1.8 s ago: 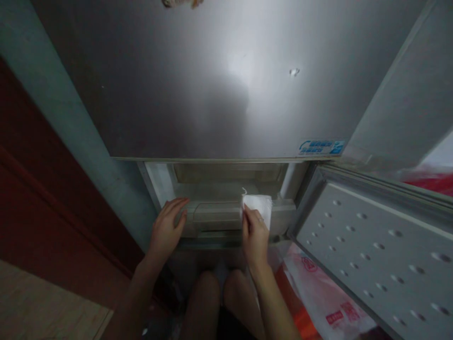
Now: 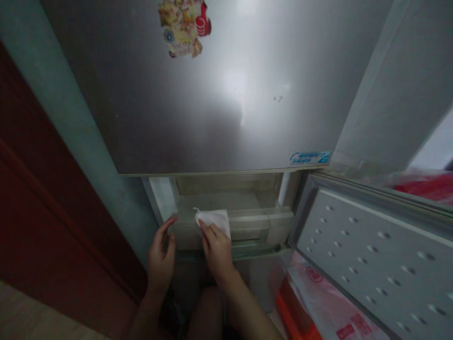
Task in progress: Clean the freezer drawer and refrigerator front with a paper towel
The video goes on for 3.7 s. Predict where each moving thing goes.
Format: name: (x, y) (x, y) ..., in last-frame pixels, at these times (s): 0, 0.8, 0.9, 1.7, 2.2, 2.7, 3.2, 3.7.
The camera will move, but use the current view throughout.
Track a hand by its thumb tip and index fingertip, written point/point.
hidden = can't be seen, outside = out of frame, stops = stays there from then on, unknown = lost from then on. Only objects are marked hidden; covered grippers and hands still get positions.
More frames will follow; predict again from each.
white paper towel: (214, 223) (273, 247) (263, 270) (260, 246) (257, 235) (253, 228) (251, 225) (257, 229)
translucent freezer drawer: (231, 217) (230, 216) (230, 216) (229, 215) (229, 208) (228, 200) stops
left hand: (174, 232)/(174, 219) (198, 248)/(202, 237) (197, 248)/(200, 237) (207, 245)/(188, 230) (209, 232)/(192, 218) (209, 221)/(195, 207) (208, 217)/(195, 203) (208, 218)/(197, 203)
right hand: (205, 234)/(197, 220) (277, 261)/(273, 260) (273, 268)/(269, 269) (273, 245)/(271, 250) (268, 232)/(267, 237) (262, 220)/(261, 224) (260, 215)/(259, 219) (263, 224)/(261, 227)

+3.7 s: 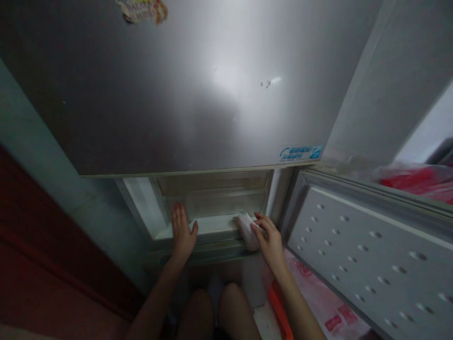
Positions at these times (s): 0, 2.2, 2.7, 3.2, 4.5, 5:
white paper towel: (247, 230) (328, 208) (321, 209) outside (324, 187) (384, 211)
translucent freezer drawer: (214, 197) (258, 235) stops
freezer door with dimpled white lining: (368, 253) outside outside hidden (448, 321) outside
left hand: (195, 220)/(182, 204) (332, 209)/(327, 203) (329, 207)/(309, 184) outside (326, 207)/(329, 192) (396, 242)/(425, 218)

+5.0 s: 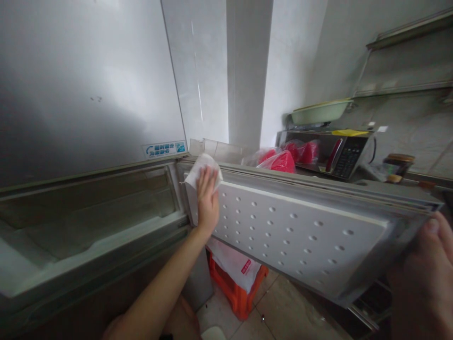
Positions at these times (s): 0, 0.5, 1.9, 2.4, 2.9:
white paper towel: (202, 173) (379, 224) (182, 179) (201, 194) (164, 188)
freezer door with dimpled white lining: (277, 227) (247, 213) (276, 226) stops
left hand: (215, 189)/(216, 171) (374, 261)/(409, 246) (191, 190)/(187, 176) (198, 202)/(196, 191) (163, 189)/(168, 187)
right hand: (425, 218)/(424, 206) (413, 222)/(422, 208) stops

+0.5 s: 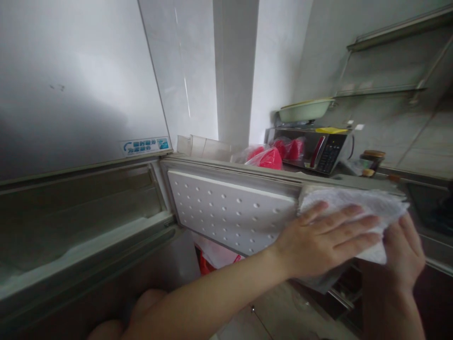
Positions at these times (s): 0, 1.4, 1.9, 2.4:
white paper towel: (352, 215) (167, 177) (187, 192) (147, 188)
freezer door with dimpled white lining: (234, 210) (262, 222) stops
left hand: (347, 249)/(376, 234) (177, 189)/(172, 174) (184, 201)/(182, 189) (146, 188)/(151, 187)

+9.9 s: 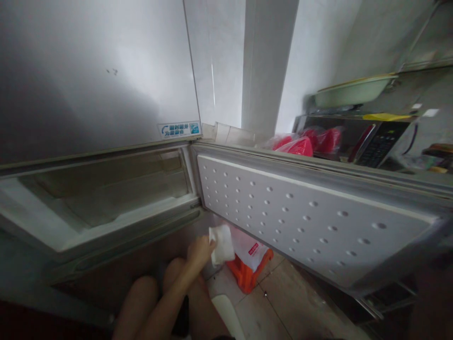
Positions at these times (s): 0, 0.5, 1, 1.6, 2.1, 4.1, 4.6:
white paper towel: (222, 244) (220, 224) (233, 195) (251, 197) (231, 192) (252, 179) (261, 175)
freezer door with dimpled white lining: hidden hidden (293, 216) (294, 215) (293, 216) (283, 205) (276, 197)
left hand: (211, 244)/(210, 248) (218, 218)/(220, 219) (234, 189)/(233, 198) (254, 192)/(252, 203) (226, 180)/(227, 185) (247, 150)/(249, 160) (244, 152)/(253, 142)

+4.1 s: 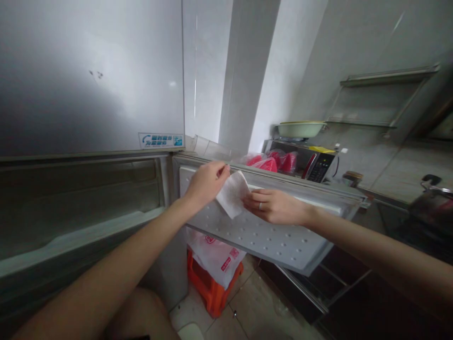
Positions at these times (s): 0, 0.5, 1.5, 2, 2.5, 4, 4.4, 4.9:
white paper towel: (233, 194) (240, 190) (299, 228) (321, 197) (277, 192) (292, 236) (333, 246) (308, 217)
freezer door with dimpled white lining: (258, 217) (252, 209) (247, 200) stops
left hand: (230, 167)/(230, 176) (226, 168)/(233, 160) stops
right hand: (253, 210)/(245, 208) (254, 209)/(242, 204) (314, 239)/(312, 230) (301, 207)/(310, 190) (260, 202)/(264, 186) (285, 252)/(282, 237) (344, 252)/(334, 242) (290, 227)/(295, 212)

